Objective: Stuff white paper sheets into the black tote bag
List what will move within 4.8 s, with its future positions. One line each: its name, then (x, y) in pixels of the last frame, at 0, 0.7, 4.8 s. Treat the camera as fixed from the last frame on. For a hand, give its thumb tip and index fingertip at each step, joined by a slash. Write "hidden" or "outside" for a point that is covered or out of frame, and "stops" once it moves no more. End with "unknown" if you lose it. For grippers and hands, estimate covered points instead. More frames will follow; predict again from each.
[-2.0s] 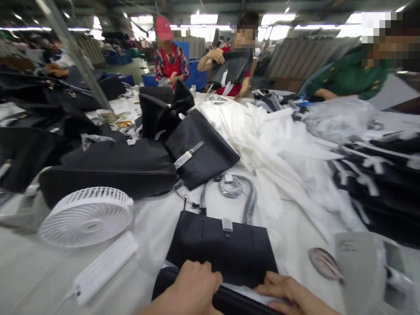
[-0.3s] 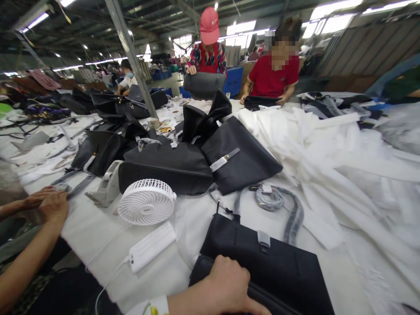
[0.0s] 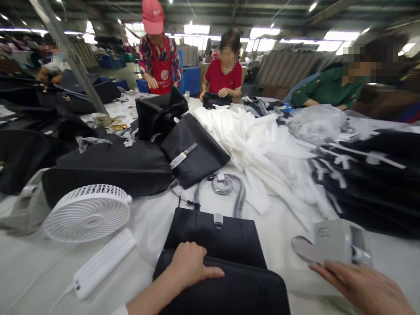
clear plastic strip: (148, 243) (148, 243) (111, 264)
left hand: (227, 271)/(203, 261) (198, 265)/(195, 249) outside/(0, 280)
right hand: (328, 265)/(343, 279) (223, 283)/(215, 264) unknown

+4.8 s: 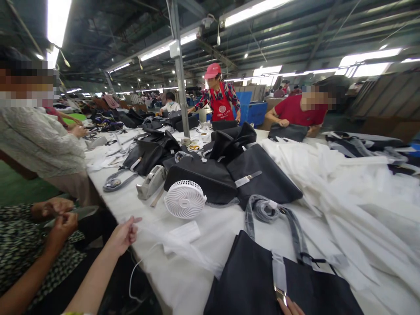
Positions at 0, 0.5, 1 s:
black tote bag: hidden (292, 313) outside
clear plastic strip: (176, 247) (166, 240) (166, 240)
left hand: (137, 217)/(140, 218) (229, 285)/(230, 264) outside/(289, 303)

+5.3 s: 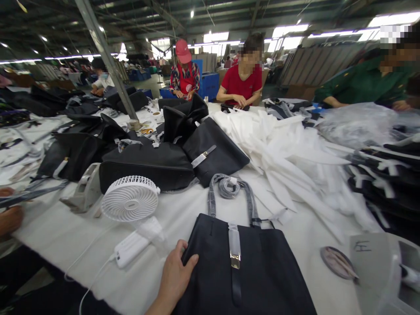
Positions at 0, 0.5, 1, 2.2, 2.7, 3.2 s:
black tote bag: (240, 276) (229, 249) (229, 261) hidden hidden hidden
white paper sheet: hidden hidden hidden hidden (268, 199) (305, 220)
left hand: (194, 254)/(189, 250) (194, 259)/(195, 248) (202, 221)/(200, 222) unknown

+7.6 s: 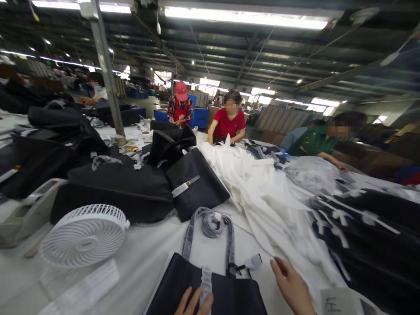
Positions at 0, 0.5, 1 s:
black tote bag: outside (206, 303) outside
white paper sheet: (261, 234) (255, 248) outside
right hand: (273, 261)/(274, 259) (254, 250)/(256, 257) outside

